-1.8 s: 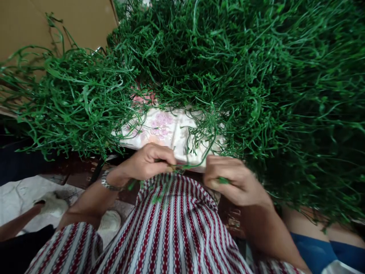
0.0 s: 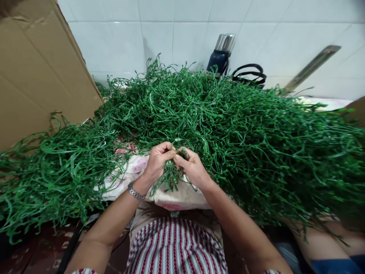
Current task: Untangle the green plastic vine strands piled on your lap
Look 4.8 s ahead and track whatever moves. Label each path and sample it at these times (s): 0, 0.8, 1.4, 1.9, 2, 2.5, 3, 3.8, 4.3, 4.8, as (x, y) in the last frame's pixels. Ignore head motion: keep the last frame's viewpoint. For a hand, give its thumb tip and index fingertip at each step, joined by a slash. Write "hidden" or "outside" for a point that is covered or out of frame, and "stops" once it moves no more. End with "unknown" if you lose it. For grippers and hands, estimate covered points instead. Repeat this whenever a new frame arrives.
small tangle of thin green strands: (171, 172) (165, 173) (166, 173) (163, 175) (163, 174) (160, 172) (170, 177) (167, 189) (173, 166) (173, 166)
leafy green vine sprig: hidden hidden hidden hidden hidden hidden hidden (176, 168) (171, 183) (170, 182)
handful of green vine bits: (183, 154) (178, 162) (177, 159) (176, 167) (175, 167) (192, 188) hidden hidden hidden hidden
left hand: (177, 152)/(173, 153) (168, 146)/(165, 149) (173, 152)/(170, 155) (170, 152)/(167, 154) (170, 152)/(167, 153) (167, 149)/(162, 150) (171, 154)/(167, 154) (169, 171)/(170, 166) (165, 184)/(166, 185) (165, 187)/(167, 180)
right hand: (174, 155)/(178, 161) (172, 160)/(174, 166) (168, 158)/(171, 165) (168, 166)/(173, 173) (168, 167)/(173, 174) (185, 187)/(183, 191) (338, 112)/(362, 87) (172, 177)/(172, 176) (171, 177)/(167, 176) (168, 188)/(167, 187)

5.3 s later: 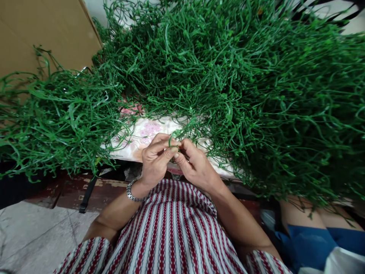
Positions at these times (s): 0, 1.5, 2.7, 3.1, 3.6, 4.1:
leafy green vine sprig: (173, 145) (165, 168) (168, 150) (168, 149) (176, 151) (175, 152)
left hand: (177, 148)/(179, 144) (166, 149)/(161, 163) (178, 152)/(176, 141) (173, 149)/(172, 154) (174, 158)/(170, 163) (173, 154)/(167, 163)
right hand: (174, 153)/(180, 157) (176, 169)/(179, 180) (178, 155)/(171, 142) (178, 153)/(172, 145) (178, 156)/(175, 157) (176, 159)/(172, 154)

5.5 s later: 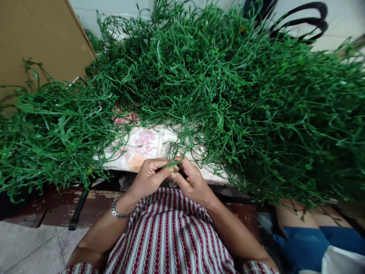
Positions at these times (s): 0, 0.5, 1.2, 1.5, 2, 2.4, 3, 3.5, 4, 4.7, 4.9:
leafy green vine sprig: (173, 164) (169, 164) (155, 170) (162, 162) (157, 160) (161, 160) (167, 164) (172, 158) (171, 164) (163, 185) (159, 182)
handful of green vine bits: hidden hidden hidden hidden hidden hidden hidden hidden hidden (173, 184) (178, 176)
left hand: (175, 169)/(176, 174) (171, 167)/(175, 168) (144, 146)/(163, 150) (159, 161)/(163, 157) (158, 165)/(155, 168) (159, 166)/(159, 170) (161, 169)/(164, 170) (163, 171)/(167, 171) (163, 172)/(164, 175) (162, 183)/(151, 190) (161, 179)/(153, 185)
right hand: (171, 173)/(171, 167) (177, 170)/(169, 160) (167, 175)/(165, 170) (170, 165)/(167, 166) (165, 166)/(165, 167) (162, 174)/(165, 166) (167, 171)/(169, 171) (162, 176)/(167, 172) (168, 174)/(168, 173) (168, 185)/(171, 189) (170, 179)/(172, 183)

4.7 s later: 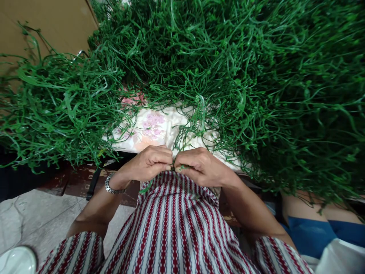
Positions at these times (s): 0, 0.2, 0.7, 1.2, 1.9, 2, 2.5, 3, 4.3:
leafy green vine sprig: (173, 167) (169, 164) (172, 151) (178, 155) (180, 155) (180, 158) (173, 148) (179, 151) (178, 143)
handful of green vine bits: (184, 167) (190, 159) (184, 154) (191, 161) (192, 161) (191, 163) (199, 154) (189, 157) (189, 156)
left hand: (173, 165)/(161, 172) (171, 162)/(163, 167) (173, 151)/(172, 153) (179, 160)/(174, 163) (180, 161)/(172, 165) (179, 164)/(171, 169) (174, 152)/(169, 155) (182, 154)/(172, 158) (176, 151)/(174, 154)
right hand: (178, 169)/(181, 173) (181, 162)/(183, 166) (173, 156)/(175, 150) (180, 163)/(180, 163) (181, 165)/(181, 168) (180, 169)/(182, 174) (188, 154)/(184, 158) (173, 163)/(179, 160) (173, 158)/(176, 158)

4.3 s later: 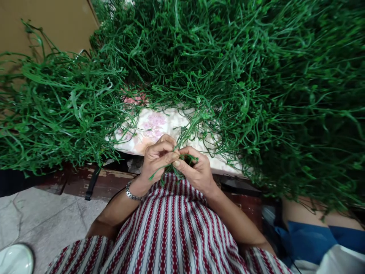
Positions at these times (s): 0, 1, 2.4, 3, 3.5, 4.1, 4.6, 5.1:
leafy green vine sprig: (179, 146) (172, 137) (175, 138) (178, 141) (176, 142) (176, 135) (176, 131) (187, 140)
handful of green vine bits: (190, 160) (201, 162) (189, 173) (181, 166) (182, 169) (190, 175) (190, 162) (201, 167)
left hand: (178, 154)/(175, 157) (172, 142)/(169, 147) (178, 138)/(170, 145) (181, 139)/(173, 148) (179, 136)/(172, 144) (172, 127)/(167, 135) (175, 134)/(171, 140) (178, 139)/(172, 146)
right hand: (174, 161)/(177, 161) (187, 159)/(185, 160) (177, 162)/(179, 167) (179, 159)/(177, 162) (177, 161)/(179, 164) (182, 172)/(181, 179) (175, 154)/(174, 158) (185, 166)/(186, 172)

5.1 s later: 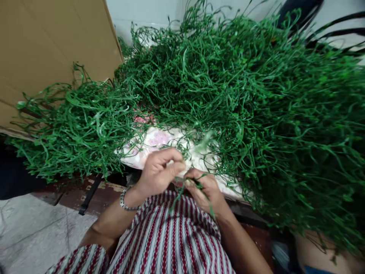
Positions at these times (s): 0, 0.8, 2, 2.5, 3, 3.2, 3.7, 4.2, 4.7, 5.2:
small tangle of thin green strands: (187, 148) (187, 148) (187, 148) (187, 148) (193, 152) (190, 155) (172, 163) (183, 170) (178, 160) (167, 168)
leafy green vine sprig: (187, 161) (169, 212) hidden hidden hidden hidden hidden hidden hidden hidden
handful of green vine bits: (200, 187) (193, 155) (239, 145) hidden hidden hidden hidden hidden hidden hidden
left hand: (180, 159)/(174, 165) (145, 269)/(130, 244) unknown
right hand: (185, 185)/(185, 190) (196, 158)/(193, 154) (220, 135)/(216, 138) unknown

